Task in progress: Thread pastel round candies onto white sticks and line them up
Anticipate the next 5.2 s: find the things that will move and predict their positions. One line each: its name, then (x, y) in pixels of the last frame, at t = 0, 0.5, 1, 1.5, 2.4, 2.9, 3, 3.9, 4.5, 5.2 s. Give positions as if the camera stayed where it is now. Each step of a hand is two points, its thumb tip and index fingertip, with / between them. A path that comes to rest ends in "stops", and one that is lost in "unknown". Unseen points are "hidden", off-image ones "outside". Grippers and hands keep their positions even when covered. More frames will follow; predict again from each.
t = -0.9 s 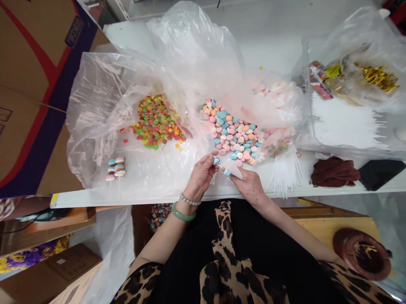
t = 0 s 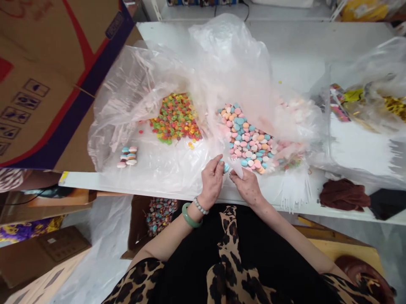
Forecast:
bundle of white sticks: (237, 168) (225, 155) (223, 159) (227, 166) (242, 183) (283, 177) (283, 177) (269, 184) (256, 183) (252, 179)
candy skewer with blue candies: (226, 168) (214, 160) (210, 163) (215, 167) (230, 182) (266, 170) (266, 170) (254, 178) (242, 177) (239, 175)
left hand: (222, 162)/(223, 156) (190, 147)/(190, 142) (188, 144)/(190, 142) (200, 155)/(201, 157) (227, 172)/(222, 178) (249, 167)/(249, 163) (247, 167)/(250, 163) (239, 162)/(237, 157) (237, 166)/(239, 161) (237, 164)/(238, 163)
right hand: (232, 174)/(230, 176) (217, 168)/(219, 169) (217, 171)/(218, 172) (222, 175)/(222, 178) (239, 189)/(239, 194) (269, 182)/(268, 181) (270, 182)/(269, 181) (261, 187)/(258, 187) (251, 187)/(251, 191) (248, 185)/(248, 190)

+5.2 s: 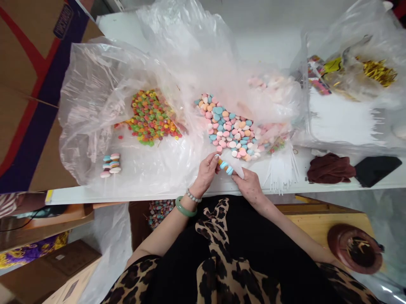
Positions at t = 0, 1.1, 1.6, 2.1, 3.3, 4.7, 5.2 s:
bundle of white sticks: (237, 168) (173, 155) (148, 171) (174, 167) (253, 159) (248, 159) (246, 160)
candy skewer with blue candies: (225, 166) (163, 165) (119, 164) stops
left hand: (220, 155)/(222, 154) (143, 159)/(147, 151) (121, 176)/(124, 178) (116, 175)/(119, 174) (222, 162)/(223, 161) (220, 164)/(220, 161) (224, 154)/(226, 153)
right hand: (234, 175)/(235, 179) (166, 171)/(171, 170) (149, 186)/(148, 186) (168, 182)/(170, 181) (241, 168)/(241, 168) (237, 168)/(238, 168) (236, 168)/(237, 168)

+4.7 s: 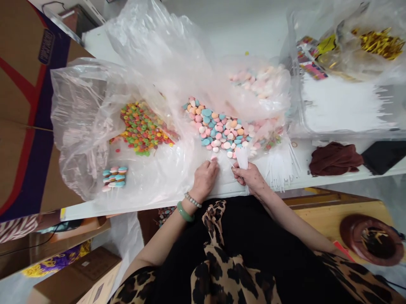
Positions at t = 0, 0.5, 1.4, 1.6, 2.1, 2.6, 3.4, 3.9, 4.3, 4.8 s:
bundle of white sticks: (242, 160) (241, 161) (234, 169) (234, 169) (233, 168) (222, 162) (226, 162) (225, 164) stops
candy skewer with pink and white candies: hidden (226, 162) (218, 169) (219, 168) (221, 169) (220, 169) (217, 168) (216, 169) stops
left hand: (216, 167)/(217, 164) (219, 157)/(221, 155) (209, 157)/(209, 154) (210, 159)/(211, 156) (214, 159)/(216, 157) (220, 163)/(224, 170) (165, 157)/(166, 157) (168, 165)/(169, 160) (168, 168)/(171, 169) (171, 158)/(174, 155)
right hand: (232, 170)/(234, 169) (231, 170)/(233, 170) (229, 176)/(227, 177) (228, 175)/(226, 176) (229, 175)/(227, 176) (223, 169)/(220, 173) (222, 172)/(221, 171) (221, 174)/(220, 173) stops

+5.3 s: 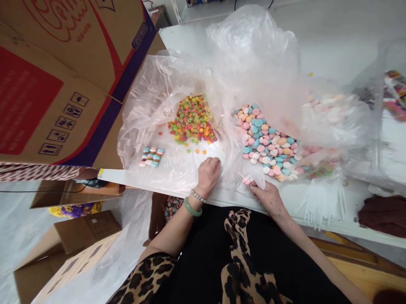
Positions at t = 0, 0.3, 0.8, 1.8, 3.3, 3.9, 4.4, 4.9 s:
bundle of white sticks: (259, 179) (255, 180) (260, 179) (261, 178) (266, 175) (308, 182) (306, 185) (300, 182)
candy skewer with pink and white candies: (247, 181) (244, 181) (252, 182) (252, 181) (247, 173) (285, 176) stops
left hand: (217, 160)/(218, 162) (204, 152)/(206, 154) (207, 152)/(206, 152) (210, 153)/(206, 153) (213, 159)/(213, 157) (256, 181)/(256, 182) (255, 170)/(256, 170) (270, 173)/(268, 171)
right hand: (251, 187)/(249, 184) (250, 187)/(247, 184) (255, 187)/(247, 182) (254, 187)/(247, 184) (248, 179)/(250, 180) (285, 183)/(286, 182) (288, 188)/(286, 186) (286, 187)/(283, 186)

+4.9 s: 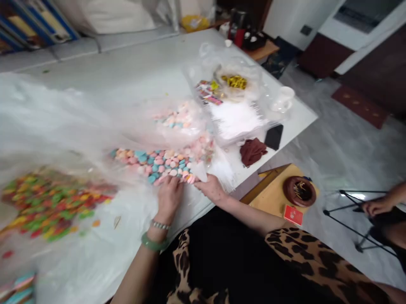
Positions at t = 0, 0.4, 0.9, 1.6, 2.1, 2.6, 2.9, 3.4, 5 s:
bundle of white sticks: (200, 173) (198, 174) (207, 183) (207, 183) (207, 177) (188, 195) (186, 193) (183, 191) (176, 187)
candy skewer with pink and white candies: (189, 178) (190, 181) (202, 189) (197, 187) (194, 184) (177, 201) (175, 203) (175, 201) (172, 195)
white round candy: hidden (177, 191) (177, 191) hidden hidden (168, 192) (163, 197) (170, 198) (170, 192)
left hand: (182, 182)/(182, 180) (176, 194)/(178, 188) unknown
right hand: (195, 184)/(193, 185) (193, 186)/(191, 184) (202, 196)/(202, 193) (202, 192)/(200, 189) (197, 189)/(199, 187) (184, 203)/(182, 203) (181, 205)/(179, 204) (181, 202)/(179, 201) (175, 199)/(172, 200)

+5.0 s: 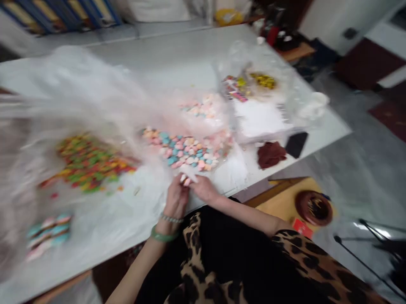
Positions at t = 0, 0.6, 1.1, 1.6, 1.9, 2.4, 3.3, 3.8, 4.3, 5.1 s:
bundle of white sticks: (190, 174) (190, 178) (186, 181) (188, 180) (187, 181) (184, 186) (188, 186) (189, 186) (189, 183) (211, 168)
candy skewer with pink and white candies: (185, 180) (176, 186) (174, 189) (176, 186) (174, 188) (171, 194) (174, 194) (174, 192) (178, 190) (198, 171)
white round candy: (183, 177) (172, 183) (170, 188) (171, 184) (170, 186) (167, 192) (173, 192) (172, 190) (177, 187) (195, 169)
left hand: (186, 175)/(186, 178) (157, 194)/(158, 192) (117, 189)/(123, 189) (136, 174)/(138, 173) (136, 182)/(142, 181) (152, 183)/(154, 191) (161, 192)/(168, 190) (163, 187)/(168, 186) (173, 184)/(177, 183) (184, 183)/(184, 184)
right hand: (187, 184)/(184, 185) (180, 191)/(183, 190) (180, 193)/(183, 192) (181, 191)/(183, 192) (182, 193)/(184, 194) (179, 198)/(183, 199) (185, 197)/(187, 199) (188, 198)/(188, 199) (184, 194)/(188, 196) (203, 179)/(203, 178)

